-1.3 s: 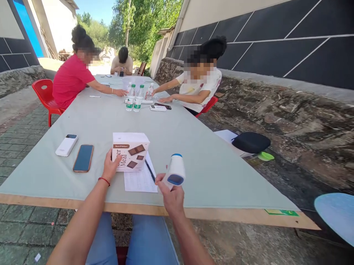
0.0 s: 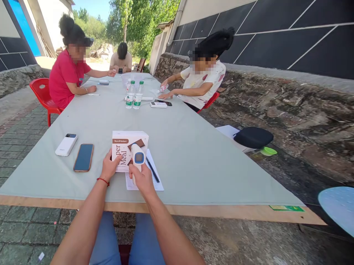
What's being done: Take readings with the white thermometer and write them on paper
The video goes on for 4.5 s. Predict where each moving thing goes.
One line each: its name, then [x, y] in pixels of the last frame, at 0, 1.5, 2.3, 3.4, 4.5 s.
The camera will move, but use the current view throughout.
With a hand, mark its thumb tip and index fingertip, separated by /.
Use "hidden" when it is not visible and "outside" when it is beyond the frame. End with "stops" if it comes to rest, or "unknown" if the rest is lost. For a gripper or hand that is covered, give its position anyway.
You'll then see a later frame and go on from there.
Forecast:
white and blue infrared thermometer: [138, 158] [167, 157] [171, 172] stops
black pen: [153, 170] [153, 170] [150, 166] [152, 195] [152, 191]
white Super Meal box: [129, 151] [128, 151] [128, 140] [129, 143] [129, 143]
left hand: [121, 155]/[119, 151] [121, 155]/[118, 150] [121, 150]/[111, 142] [129, 189]/[129, 183] [130, 189]/[130, 184]
right hand: [130, 164]/[131, 168] [156, 167]/[154, 160] [154, 172]/[148, 164] [141, 185]/[140, 183] [138, 186]/[136, 189]

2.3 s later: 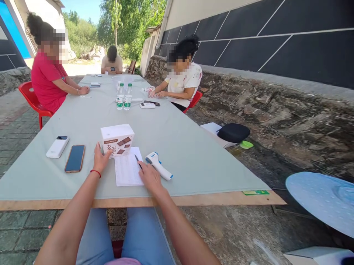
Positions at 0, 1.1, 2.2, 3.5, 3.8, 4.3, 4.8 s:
black pen: [139, 163] [140, 189] [140, 186] stops
left hand: [112, 150]/[102, 142] [121, 187]/[120, 181] stops
right hand: [143, 169]/[139, 162] [131, 181]/[130, 180] [128, 183]/[127, 186] stops

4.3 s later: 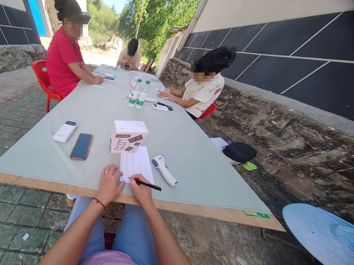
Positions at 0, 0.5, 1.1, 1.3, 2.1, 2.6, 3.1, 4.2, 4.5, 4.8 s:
white and blue infrared thermometer: [164, 170] [164, 170] [164, 170] [164, 170] [160, 164] [152, 151] [136, 150] [138, 148] [138, 148] [152, 148]
black pen: [145, 183] [144, 183] [148, 185] [144, 186] [140, 156] stops
left hand: [122, 181]/[123, 176] [122, 181]/[123, 176] [122, 181]/[122, 175] [122, 181]/[123, 176] [120, 145]/[113, 135] [111, 140]/[111, 137] stops
right hand: [132, 179]/[131, 181] [132, 179]/[130, 181] [135, 178]/[133, 179] [141, 173]/[137, 169] [158, 168]/[162, 167] [146, 156]/[147, 154] [130, 153]/[128, 156] [129, 151]/[128, 158] [129, 152]/[129, 158] [138, 155]/[134, 159]

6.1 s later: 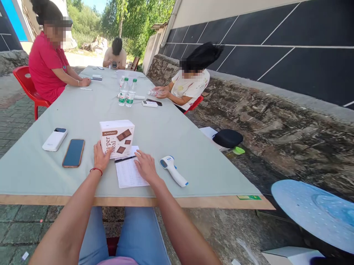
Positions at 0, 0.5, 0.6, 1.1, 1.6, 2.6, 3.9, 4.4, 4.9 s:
black pen: [126, 158] [156, 169] [157, 178] [141, 181] [137, 181] [140, 181] [142, 182] [135, 168] [135, 168]
white Super Meal box: [117, 138] [123, 139] [124, 139] [124, 141] [124, 141] [124, 141] [124, 141] [122, 140] [118, 141]
left hand: [111, 148]/[105, 141] [115, 150]/[107, 139] [117, 154]/[107, 140] [120, 180]/[109, 154] [119, 181]/[109, 155] [120, 181]/[109, 155] [120, 181]/[109, 154] [115, 162]/[102, 144] [107, 149]/[103, 142]
right hand: [138, 161]/[135, 156] [146, 171]/[147, 172] [143, 173]/[143, 173] [128, 179]/[127, 179] [126, 181]/[125, 182] [127, 182]/[126, 183] [131, 180]/[129, 181] [147, 165]/[143, 155] [164, 167]/[167, 167]

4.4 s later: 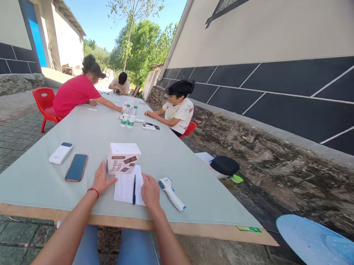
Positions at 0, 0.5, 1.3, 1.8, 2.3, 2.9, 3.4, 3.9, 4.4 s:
white and blue infrared thermometer: [171, 194] [168, 190] [129, 182] [128, 183] [139, 184] [158, 180] [169, 194] [167, 198] [167, 198]
black pen: [134, 189] [134, 189] [134, 189] [134, 189] [134, 189] [134, 189] [134, 189] [139, 188] [139, 203]
white Super Meal box: [124, 158] [121, 159] [124, 162] [124, 162] [125, 164] [123, 162] [117, 152] [119, 157] [119, 157]
left hand: [116, 179]/[105, 160] [109, 166]/[106, 158] [115, 167]/[113, 162] [115, 168]/[113, 162] [115, 173]/[112, 163] [114, 172]/[110, 161] [108, 167]/[103, 157] [121, 214]/[122, 203] [125, 218]/[127, 207]
right hand: [147, 186]/[143, 175] [164, 190]/[166, 189] [123, 180]/[121, 186] [123, 181]/[122, 187] [129, 190]/[128, 193] [154, 188]/[153, 182] [149, 186]/[149, 181] [140, 187]/[135, 180] [132, 197]/[130, 192]

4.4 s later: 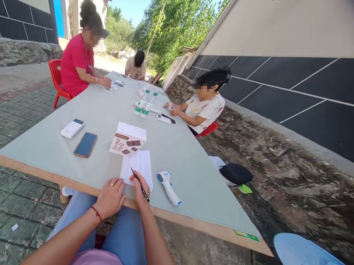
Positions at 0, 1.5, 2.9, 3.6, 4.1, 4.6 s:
black pen: [141, 185] [142, 188] [143, 189] [144, 189] [147, 186] [141, 158]
right hand: [135, 178]/[133, 174] [130, 183]/[128, 184] [132, 183]/[130, 184] [133, 183]/[131, 184] [145, 176]/[142, 171] [144, 174]/[145, 169]

